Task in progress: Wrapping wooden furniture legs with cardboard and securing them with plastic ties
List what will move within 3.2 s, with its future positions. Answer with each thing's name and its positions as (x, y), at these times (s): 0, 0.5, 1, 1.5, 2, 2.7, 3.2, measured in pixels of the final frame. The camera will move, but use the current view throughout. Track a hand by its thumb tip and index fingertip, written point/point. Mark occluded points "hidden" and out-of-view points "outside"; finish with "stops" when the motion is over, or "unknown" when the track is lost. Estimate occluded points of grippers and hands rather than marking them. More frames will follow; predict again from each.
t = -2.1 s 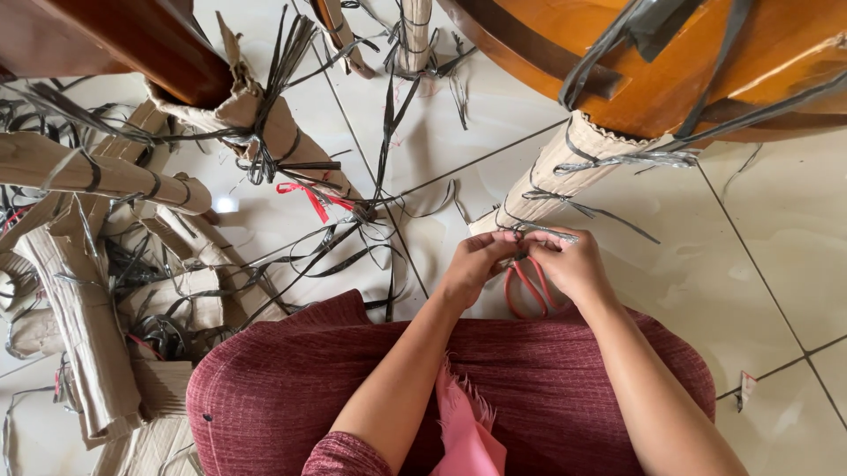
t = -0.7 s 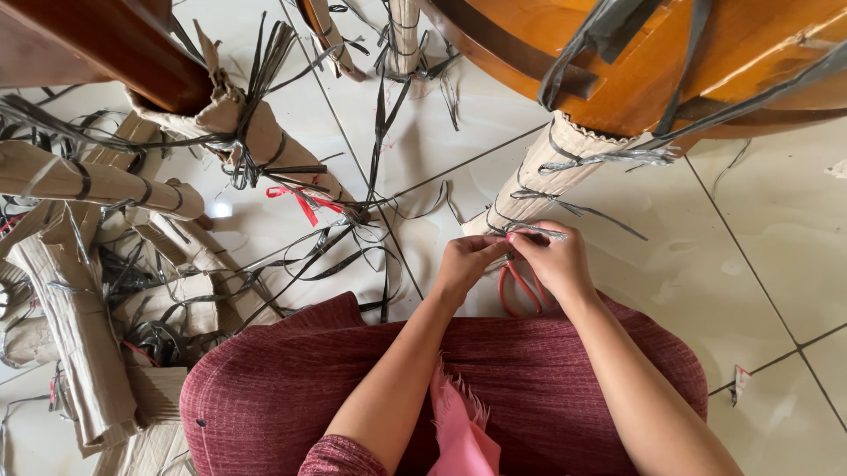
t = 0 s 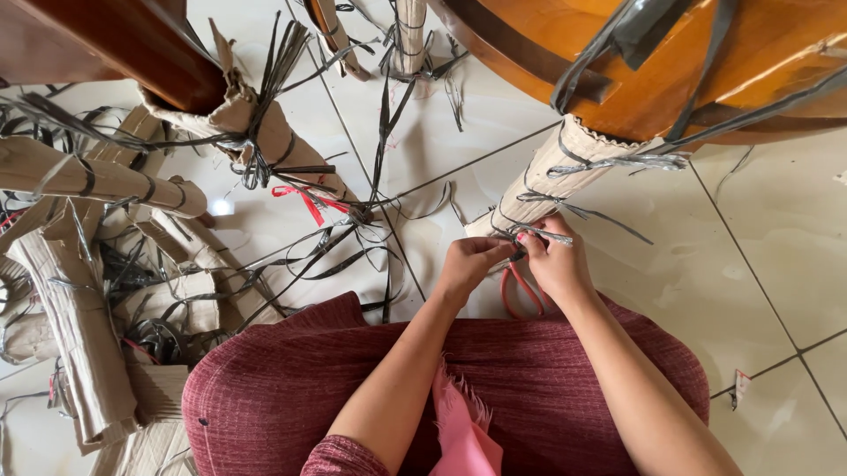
left hand: (517, 247)/(515, 246) (519, 248)/(516, 240) (513, 248)/(515, 240) (518, 247)/(522, 240) (510, 246)/(511, 239) (479, 321)/(479, 304) (437, 326)/(428, 315)
right hand: (523, 232)/(533, 229) (519, 232)/(530, 226) (519, 237)/(526, 226) (529, 237)/(530, 225) (541, 230)/(533, 230) (530, 264)/(532, 267) (520, 294)/(523, 285)

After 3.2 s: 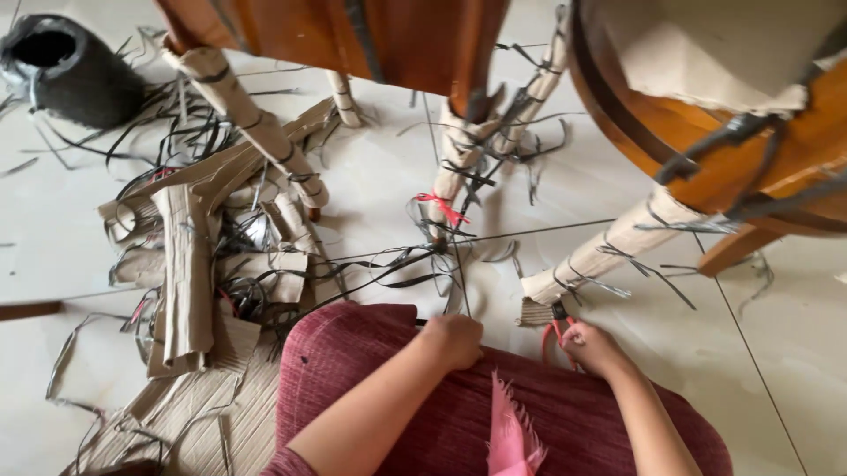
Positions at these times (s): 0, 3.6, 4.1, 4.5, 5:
wide pale cardboard sleeve: (185, 275) (210, 275) (250, 196) (413, 213) (475, 251)
long creased cardboard sleeve: hidden (295, 241) (297, 233) (300, 226) (317, 231)
short rolled cardboard sleeve: hidden hidden (263, 275) (408, 246) (465, 298)
tangle of dark plastic ties: (245, 271) (239, 232) (220, 252) (366, 262) (385, 273)
right hand: (560, 344)/(561, 339) (256, 249)/(221, 242) (327, 226)/(318, 205) (472, 264)/(484, 254) (528, 322)/(546, 279)

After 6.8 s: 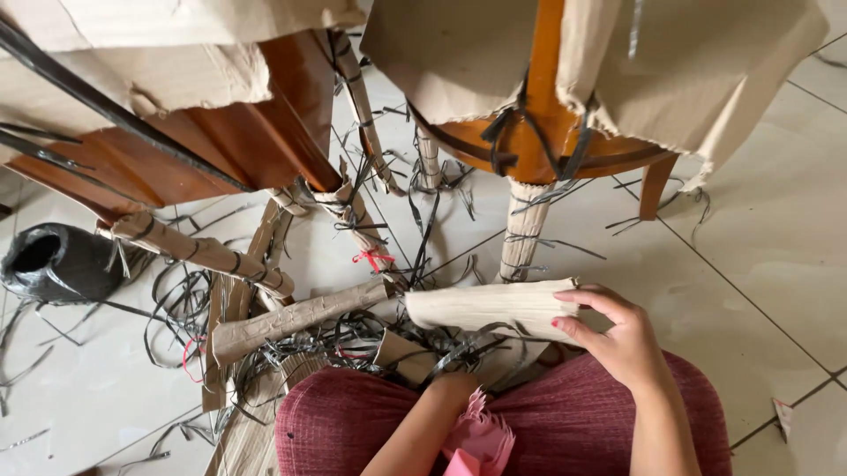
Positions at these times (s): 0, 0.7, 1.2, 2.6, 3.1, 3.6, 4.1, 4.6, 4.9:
round wooden table with cardboard cover: (582, 93) (575, 108) (577, 131) (591, 132) (602, 125) (577, 124) (575, 140) (588, 110) (572, 130)
wide pale cardboard sleeve: (492, 311) (574, 283) (566, 294) (536, 285) (571, 320) (590, 298) (573, 321) (598, 330) (612, 321)
left hand: (483, 400)/(483, 378) (531, 276)/(515, 241) (524, 272)/(500, 232) (484, 251)/(456, 206) (448, 238)/(448, 204) (523, 265)/(489, 218) (473, 280)/(480, 249) (444, 232)/(430, 191) (560, 287)/(536, 237)
right hand: (558, 321)/(559, 295) (646, 207)/(645, 211) (638, 231)/(666, 243) (585, 225)/(603, 263) (628, 267)/(638, 251) (732, 186)/(710, 181) (651, 257)/(656, 249) (614, 276)/(605, 269) (633, 274)/(624, 251)

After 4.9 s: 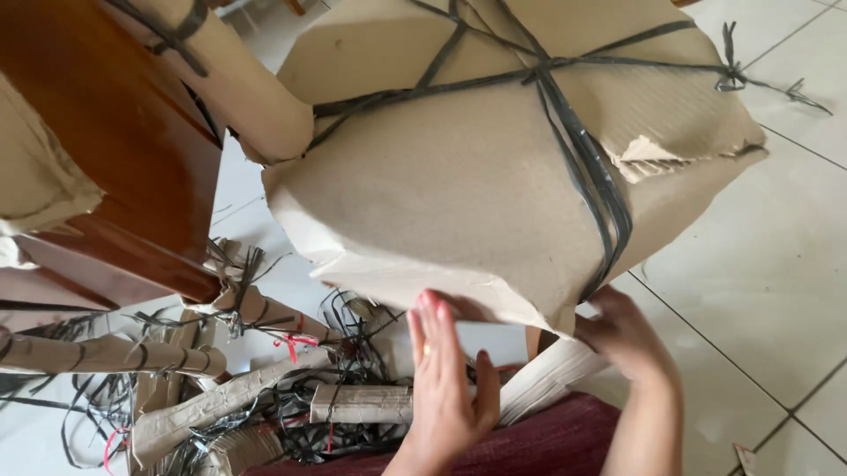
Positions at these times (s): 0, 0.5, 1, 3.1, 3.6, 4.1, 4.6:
round wooden table with cardboard cover: (503, 165) (484, 159) (474, 182) hidden (472, 219) stops
wide pale cardboard sleeve: (549, 377) (485, 379) (454, 385) (400, 353) (362, 398) (365, 402) (445, 413)
left hand: (480, 358)/(438, 315) (412, 308)/(390, 258) (368, 306)/(342, 260) (433, 385)/(438, 374) (437, 433)/(451, 420) (414, 473)/(413, 459) (463, 407)/(459, 392)
right hand: (566, 324)/(556, 298) (491, 313)/(499, 302) (449, 330)/(466, 324) (456, 395)/(449, 384) (413, 431)/(387, 404) (401, 440)/(390, 415) (454, 440)/(445, 410)

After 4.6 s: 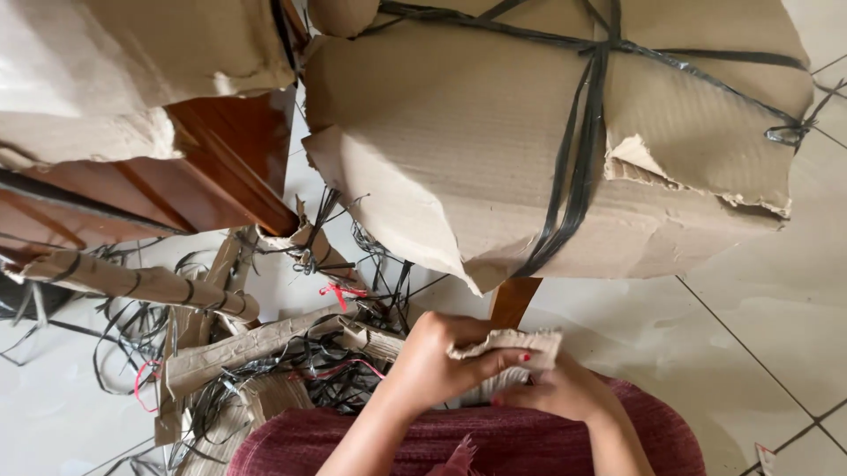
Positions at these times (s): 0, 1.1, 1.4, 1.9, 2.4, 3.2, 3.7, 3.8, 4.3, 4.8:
wide pale cardboard sleeve: (490, 366) (517, 334) (510, 336) (508, 320) (518, 311) (492, 310) (505, 310) (504, 309) (492, 304) (492, 304)
short rolled cardboard sleeve: (434, 328) (434, 328) (394, 379) (403, 383) (401, 369) stops
left hand: (516, 359)/(511, 346) (471, 409)/(468, 397) (481, 396)/(488, 373) (496, 412)/(503, 384) (486, 356)/(504, 347) (480, 330)/(454, 298) (503, 347)/(483, 301) (502, 348)/(482, 294) (475, 421)/(460, 375) (488, 435)/(482, 420)
right hand: (493, 393)/(483, 367) (503, 322)/(507, 328) (498, 316)/(499, 324) (500, 321)/(513, 323) (499, 317)/(526, 318) (526, 329)/(529, 326) (550, 321)/(553, 317) (543, 314)/(543, 308) (538, 347)/(546, 361) (420, 375)/(421, 376)

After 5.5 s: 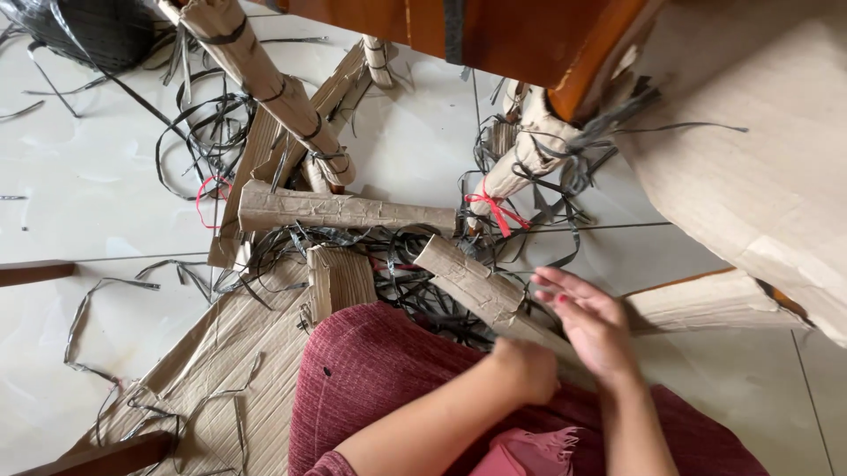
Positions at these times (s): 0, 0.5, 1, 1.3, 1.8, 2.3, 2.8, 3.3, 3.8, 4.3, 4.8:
thin dark plastic tie: (536, 301) (603, 328) (594, 352) (609, 350) (679, 343) (703, 321) (745, 350) (719, 322) (719, 330) hidden hidden
left hand: (558, 370)/(533, 350) (573, 335)/(582, 308) (595, 340)/(595, 338) (610, 355)/(609, 350) (593, 346)/(604, 332) (623, 256)/(600, 223) (668, 287)/(652, 290) (639, 300)/(633, 287) (680, 314)/(669, 309) (741, 379)/(748, 370) (735, 340)/(761, 344)
right hand: (557, 300)/(545, 270) (682, 395)/(667, 365) (637, 355)/(619, 367) (616, 352)/(602, 356) (767, 369)/(735, 367) (780, 312)/(800, 297) (744, 296)/(744, 294) (741, 332)/(738, 365) (735, 342)/(737, 376) (744, 351)/(774, 389) (735, 334)/(717, 321)

